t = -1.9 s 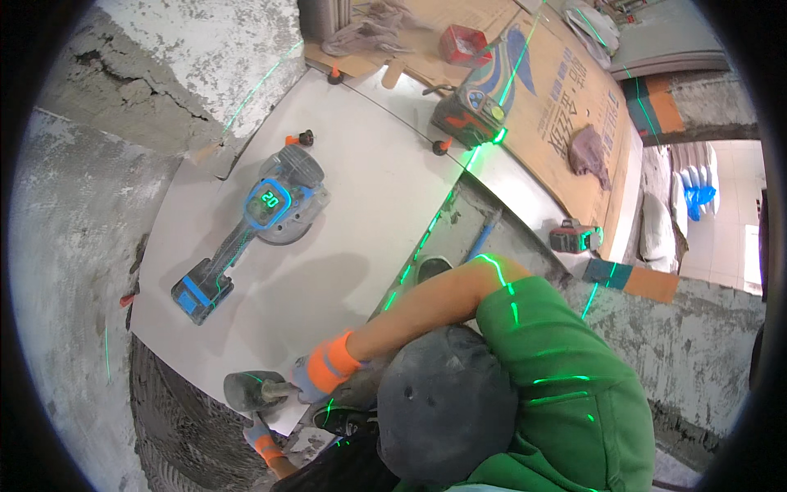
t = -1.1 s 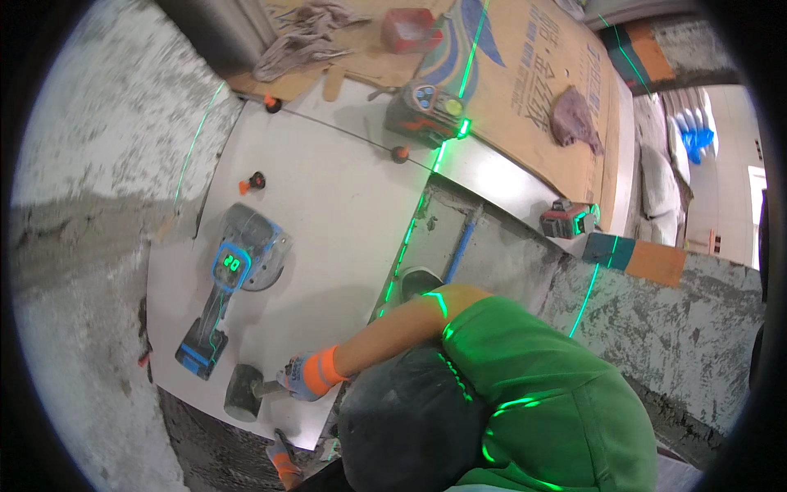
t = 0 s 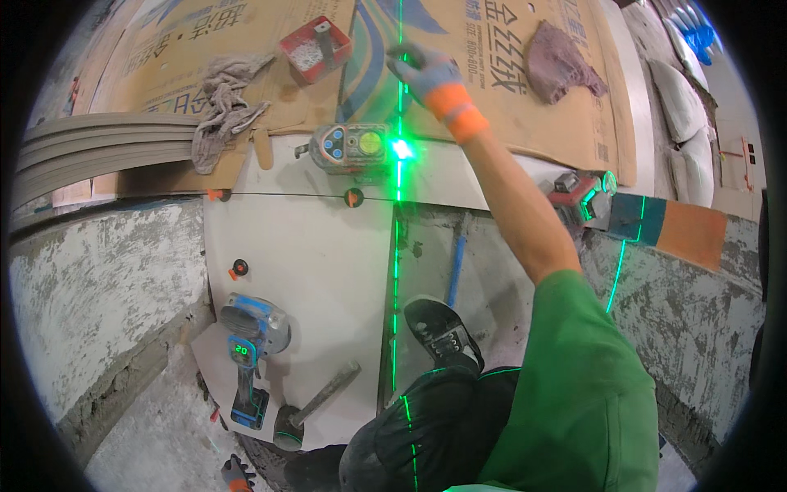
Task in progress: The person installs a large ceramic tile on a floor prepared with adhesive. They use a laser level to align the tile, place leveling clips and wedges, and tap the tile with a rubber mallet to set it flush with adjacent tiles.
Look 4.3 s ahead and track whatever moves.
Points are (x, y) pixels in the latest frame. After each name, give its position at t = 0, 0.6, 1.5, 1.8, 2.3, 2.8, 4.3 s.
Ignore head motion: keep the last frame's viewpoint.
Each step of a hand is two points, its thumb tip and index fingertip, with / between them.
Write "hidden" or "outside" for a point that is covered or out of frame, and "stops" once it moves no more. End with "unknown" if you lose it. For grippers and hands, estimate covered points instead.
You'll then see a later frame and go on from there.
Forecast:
left hand: (228, 454)/(235, 460) (272, 469)/(272, 471) (281, 450)/(275, 454) (281, 444)/(276, 447) (283, 446)/(282, 445) (282, 445)/(283, 444) (289, 453)/(289, 452)
right hand: (391, 63)/(391, 53) (339, 38)/(338, 30) (383, 22)/(378, 22) (445, 85)/(442, 92) (404, 196)/(413, 193) (407, 198)/(417, 199) (398, 57)/(405, 52)

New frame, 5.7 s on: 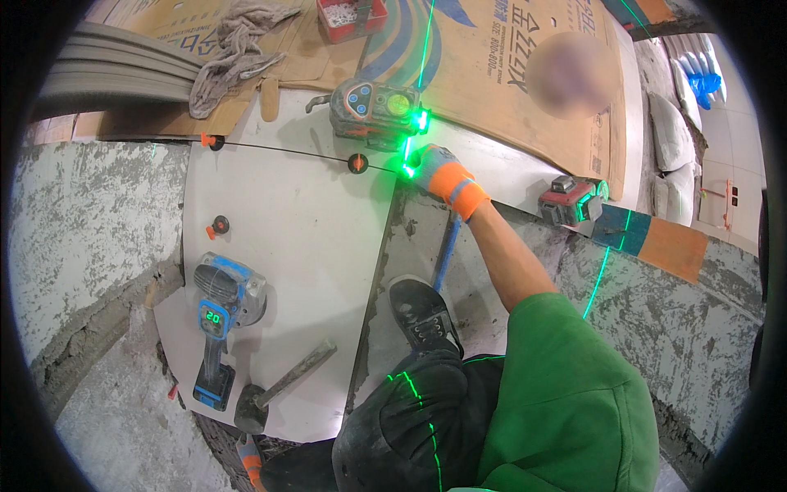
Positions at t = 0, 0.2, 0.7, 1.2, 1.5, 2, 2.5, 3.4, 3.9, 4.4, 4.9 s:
wooden-handled trowel: hidden hidden hidden hidden hidden hidden hidden hidden (374, 484) (377, 478) outside
left hand: (246, 430)/(250, 429) (245, 429)/(247, 429) (246, 429)/(246, 429) (250, 432)/(252, 432) (257, 429)/(249, 434) (274, 415)/(258, 420) (273, 425)/(261, 428) (302, 472)/(294, 468) (429, 459)/(442, 462) (392, 456)/(399, 455) (283, 472)/(272, 464)
right hand: (401, 165)/(414, 168) (399, 166)/(414, 167) (408, 167)/(421, 165) (409, 173)/(420, 172) (333, 257)/(342, 250) (318, 362)/(301, 347) (345, 268)/(338, 252) (549, 335)/(551, 332) (428, 274)/(433, 270) (281, 364)/(286, 352) (256, 476)/(238, 462)

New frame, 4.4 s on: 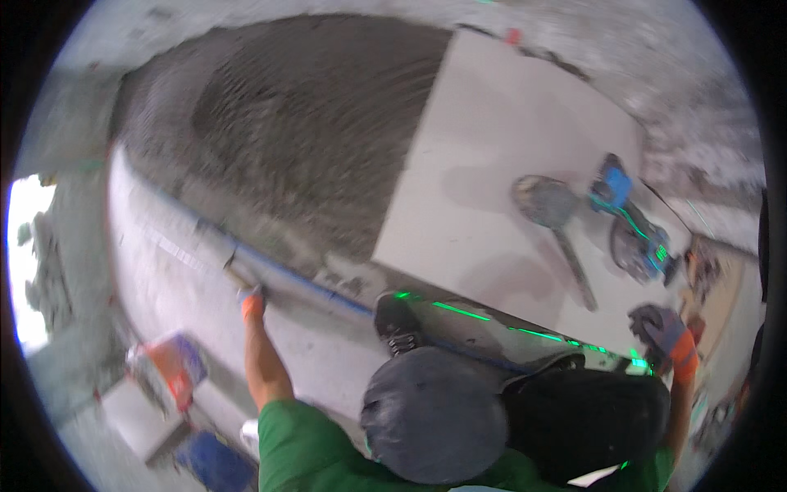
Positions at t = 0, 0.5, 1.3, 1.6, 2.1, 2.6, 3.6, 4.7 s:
wooden-handled trowel: (234, 268) (444, 99) (455, 32) (456, 24) hidden hidden hidden (598, 85)
left hand: (261, 281)/(260, 289) (476, 233)/(467, 199) (489, 53)/(496, 37) (465, 34)/(473, 23) (454, 32)/(463, 16) (436, 30)/(444, 14) (589, 67)/(587, 37) (605, 76)/(599, 64)
right hand: (643, 325)/(635, 319) (556, 220)/(555, 177) (636, 119)/(632, 122) (608, 65)/(599, 58) (586, 53)/(583, 47) (575, 59)/(575, 54) (591, 58)/(592, 44) (671, 227)/(692, 197)

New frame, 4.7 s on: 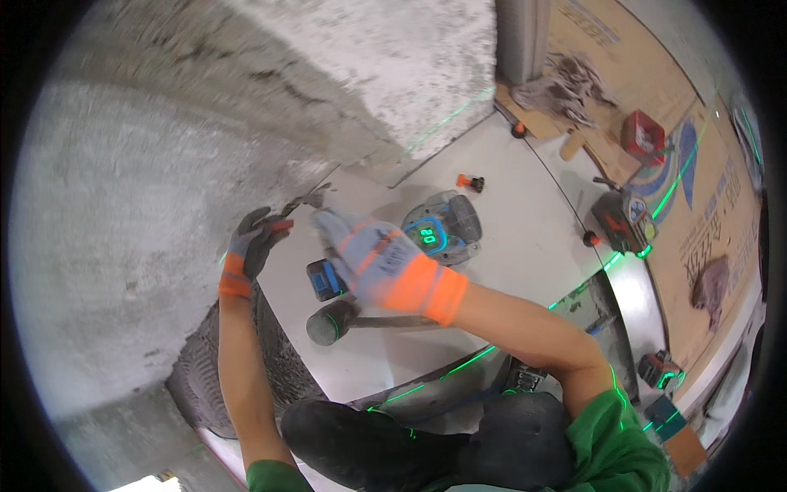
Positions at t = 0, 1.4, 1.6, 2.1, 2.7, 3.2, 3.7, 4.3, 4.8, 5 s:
wooden-handled trowel: (293, 205) (333, 228) (337, 228) (359, 229) hidden hidden hidden (300, 247) (362, 377) (406, 386)
red plastic wedge: hidden hidden (316, 181) (468, 127) (473, 123) (476, 120) stops
left hand: (267, 225)/(267, 212) (332, 165)/(321, 156) (305, 196)/(295, 182) (434, 142)/(442, 124) (459, 125)/(458, 117) (451, 132)/(447, 124) (471, 132)/(463, 126) (302, 387)/(305, 381) (300, 368)/(293, 367) (261, 265)/(257, 271)
right hand: (343, 267)/(324, 223) (376, 296)/(349, 256) (373, 300)/(350, 257) (377, 276)/(368, 237) (377, 279)/(376, 273) (371, 270)/(363, 253) (353, 256)/(349, 236) (395, 298)/(374, 271) (414, 394)/(415, 372) (472, 403)/(467, 379)

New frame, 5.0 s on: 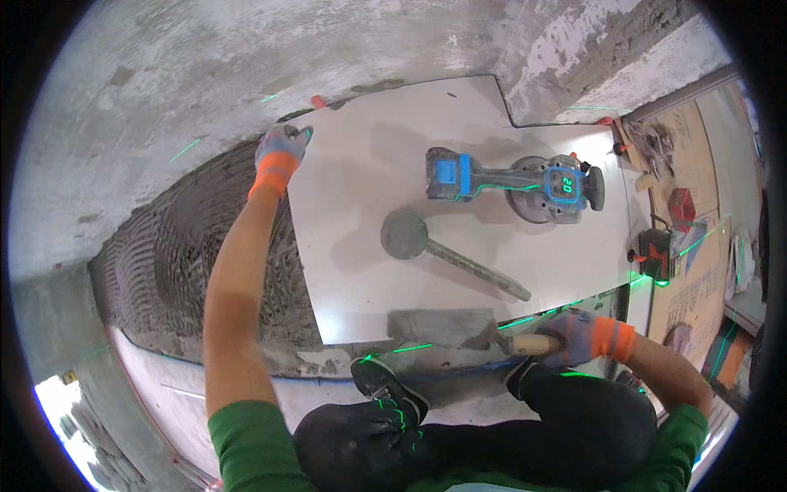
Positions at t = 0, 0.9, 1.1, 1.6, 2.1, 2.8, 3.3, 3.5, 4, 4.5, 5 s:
rubber mallet: (425, 245) (425, 245) (425, 245) (425, 245) (429, 244) (388, 268) stops
blue and grey tile vibrator: (523, 183) (523, 183) (523, 183) (523, 183) (536, 187) (471, 206) (442, 202) (442, 204) (440, 201) (431, 200) (338, 193)
wooden-handled trowel: (480, 335) (472, 368) (476, 383) (484, 363) stops
red plastic wedge: (317, 102) (299, 135) (325, 180) (345, 213) (346, 222) stops
left hand: (306, 132)/(288, 139) (286, 132)/(290, 133) (302, 171)/(311, 166) (347, 222)/(340, 211) (407, 262)/(408, 206) (379, 208)/(372, 188) (387, 171)/(376, 184) (387, 172)/(375, 187) (379, 173)/(377, 187) (369, 170)/(365, 184) (345, 166)/(339, 166)
right hand: (542, 363)/(533, 339) (523, 399)/(521, 379) (525, 387)/(516, 370) (517, 292)/(518, 286) (526, 172)/(515, 193) (487, 233)/(491, 223) (449, 210)/(465, 212) (450, 207)/(463, 208) (447, 207)/(461, 208) (432, 209)/(437, 205) (331, 174)/(331, 164)

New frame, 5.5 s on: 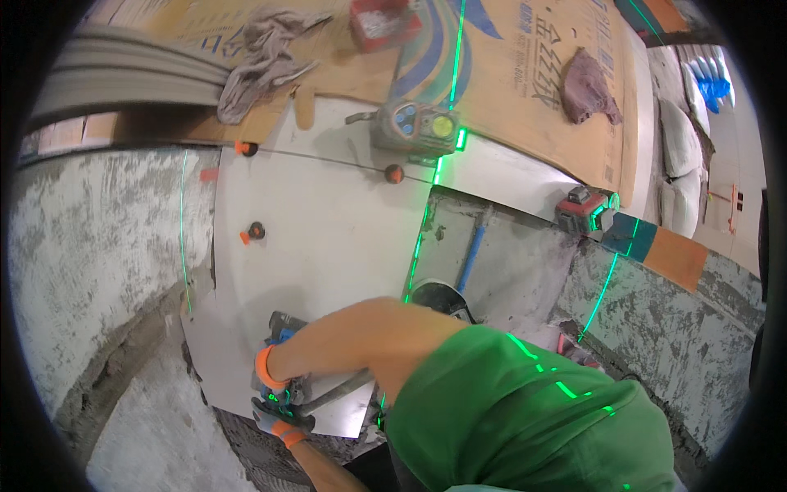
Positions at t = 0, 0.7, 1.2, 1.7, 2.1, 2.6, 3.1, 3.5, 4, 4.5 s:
blue and grey tile vibrator: (278, 384) (280, 376) (287, 364) (289, 363) (291, 361) (292, 361) (292, 363) (290, 364) (290, 363) (286, 368)
red plastic wedge: (275, 409) (275, 409) (275, 409) (278, 411) (267, 408) (253, 404) (202, 384) stops
left hand: (252, 400)/(256, 393) (253, 393)/(264, 394) (224, 401)/(213, 398) (274, 402)/(273, 407) (287, 405)/(273, 395) (253, 401)/(252, 402) (200, 384)/(201, 386) (199, 388)/(204, 385) (197, 383)/(203, 379) (246, 403)/(248, 403)
right hand: (273, 386)/(266, 378) (281, 393)/(274, 375) (290, 371)/(299, 343) (291, 369)/(302, 337) (292, 368)/(304, 334) (295, 368)/(305, 336) (295, 369)/(308, 337) (294, 371)/(307, 339) (292, 370)/(305, 337) (289, 374)/(297, 347)

